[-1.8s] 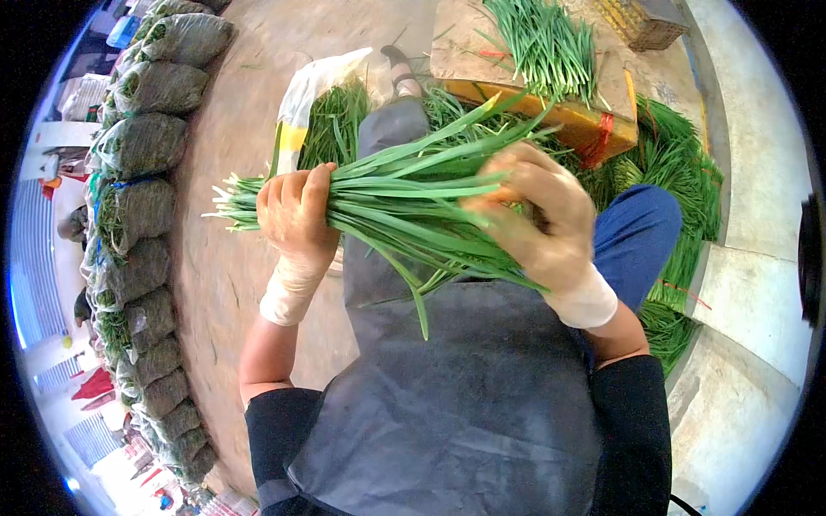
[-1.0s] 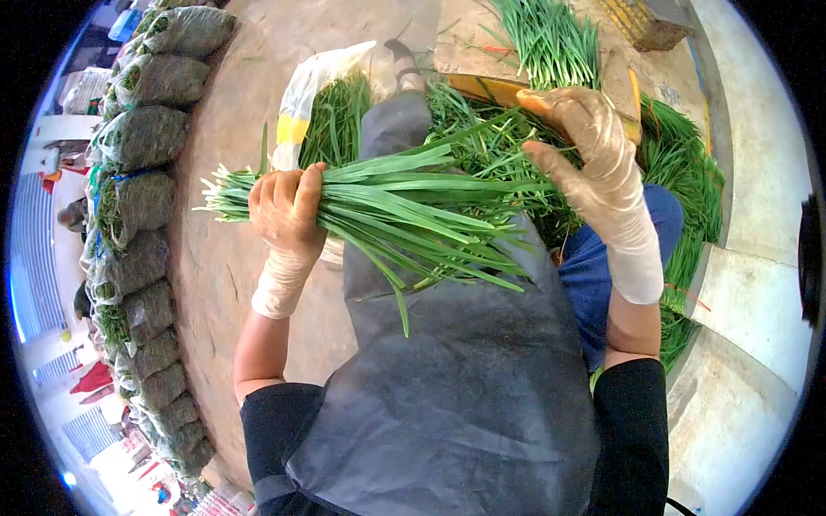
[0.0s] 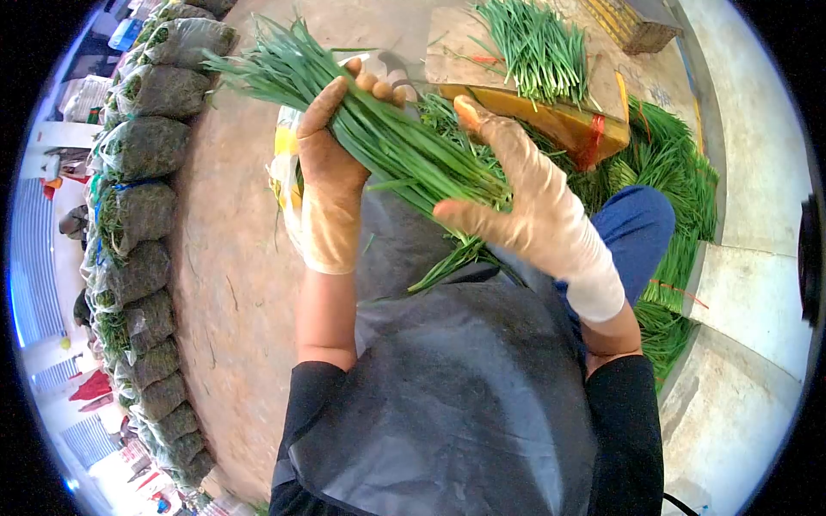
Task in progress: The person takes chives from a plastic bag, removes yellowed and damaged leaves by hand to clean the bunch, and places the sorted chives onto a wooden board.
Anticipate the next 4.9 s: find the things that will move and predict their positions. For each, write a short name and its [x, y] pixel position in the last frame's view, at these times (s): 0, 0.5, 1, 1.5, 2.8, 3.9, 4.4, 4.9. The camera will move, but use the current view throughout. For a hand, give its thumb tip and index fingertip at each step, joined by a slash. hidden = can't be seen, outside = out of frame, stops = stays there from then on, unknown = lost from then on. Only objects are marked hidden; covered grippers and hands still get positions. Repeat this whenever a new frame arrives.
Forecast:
bunch of green chives: [368, 129] [418, 157] [407, 158] [382, 148] [378, 147] [361, 155] [355, 152] [302, 170]
single chive stalk: hidden hidden hidden hidden [438, 144] [512, 172] [411, 197] hidden
left hand: [327, 88]/[348, 64] [357, 108]/[406, 57] [359, 115]/[393, 75] [354, 120]/[362, 83] [335, 111]/[365, 83] [327, 119]/[329, 101] [325, 117]/[334, 97] [250, 145]/[254, 131]
right hand: [440, 215]/[471, 106] [497, 189]/[493, 165] [486, 222]/[485, 197] [471, 193]/[474, 176] [434, 162]/[435, 136] [569, 170]/[552, 148] [429, 180]/[403, 170] [477, 163]/[476, 125]

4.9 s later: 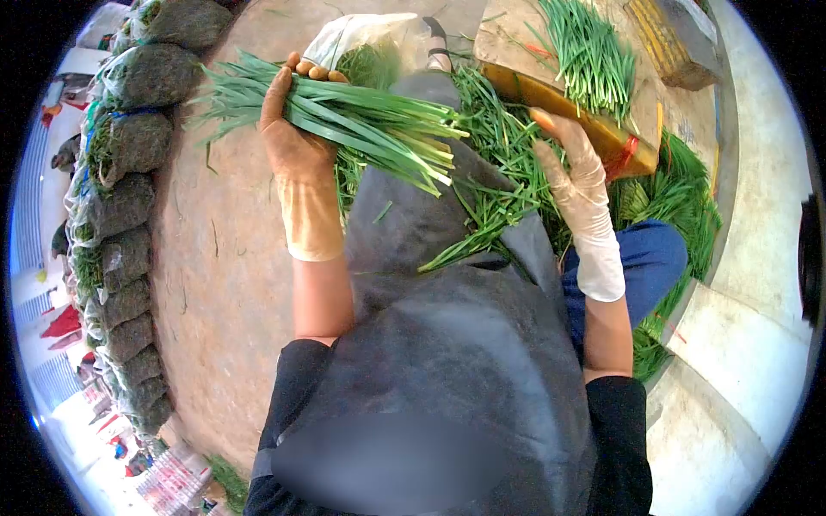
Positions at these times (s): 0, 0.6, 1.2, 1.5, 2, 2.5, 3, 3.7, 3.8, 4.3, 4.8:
bunch of green chives: [338, 116] [316, 121] [415, 53] [449, 90] [514, 105] [492, 112] [479, 116] [486, 100] [482, 98] [493, 107] [494, 106]
left hand: [283, 76]/[291, 60] [249, 89]/[258, 67] [365, 138]/[428, 69] [521, 140]/[512, 90] [574, 189]/[574, 118] [540, 206]/[570, 161] [544, 213]/[568, 148] [555, 214]/[569, 161] [557, 219]/[569, 165] [558, 222]/[570, 156] [539, 189]/[542, 141]
right hand: [531, 155]/[540, 117] [543, 175]/[550, 158] [484, 133]/[510, 87] [505, 181]/[526, 131] [558, 198]/[554, 158] [576, 176]/[608, 152] [515, 198]/[549, 157] [522, 186]/[546, 166] [521, 187]/[543, 167] [522, 193]/[532, 165] [543, 159]/[553, 145]

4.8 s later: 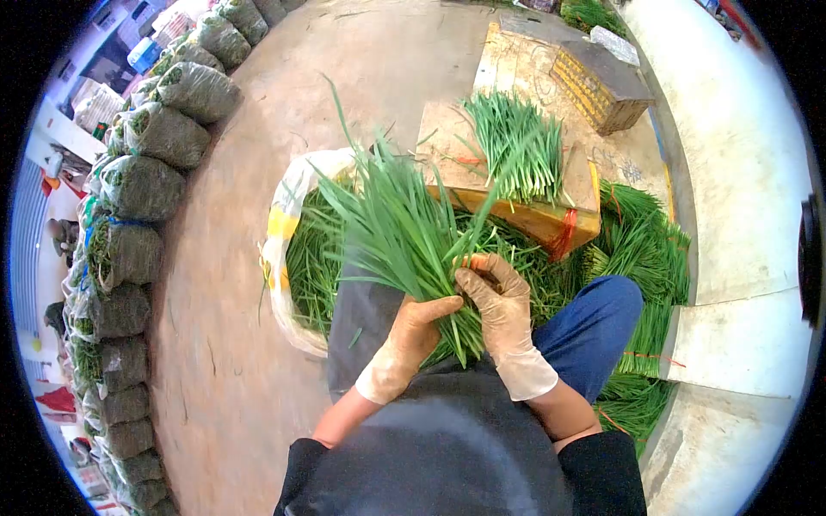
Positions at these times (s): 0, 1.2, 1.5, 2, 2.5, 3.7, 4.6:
bunch of green chives: [413, 245] [371, 248] [320, 253] [320, 248] [327, 236] [426, 211] [520, 143]
single chive stalk: [479, 222] [563, 226] [528, 275] [447, 300] hidden hidden hidden
left hand: [458, 304]/[459, 261] [404, 265]/[404, 253] [343, 260]/[349, 248] [346, 249]/[352, 240] [380, 260]/[376, 244] [452, 234]/[459, 215] [526, 159]/[490, 135]
right hand: [459, 278]/[467, 263] [542, 251]/[533, 240] [502, 289]/[503, 267] [451, 358]/[444, 345] [402, 315]/[401, 252] [439, 295]/[464, 226] [549, 162]/[557, 175]

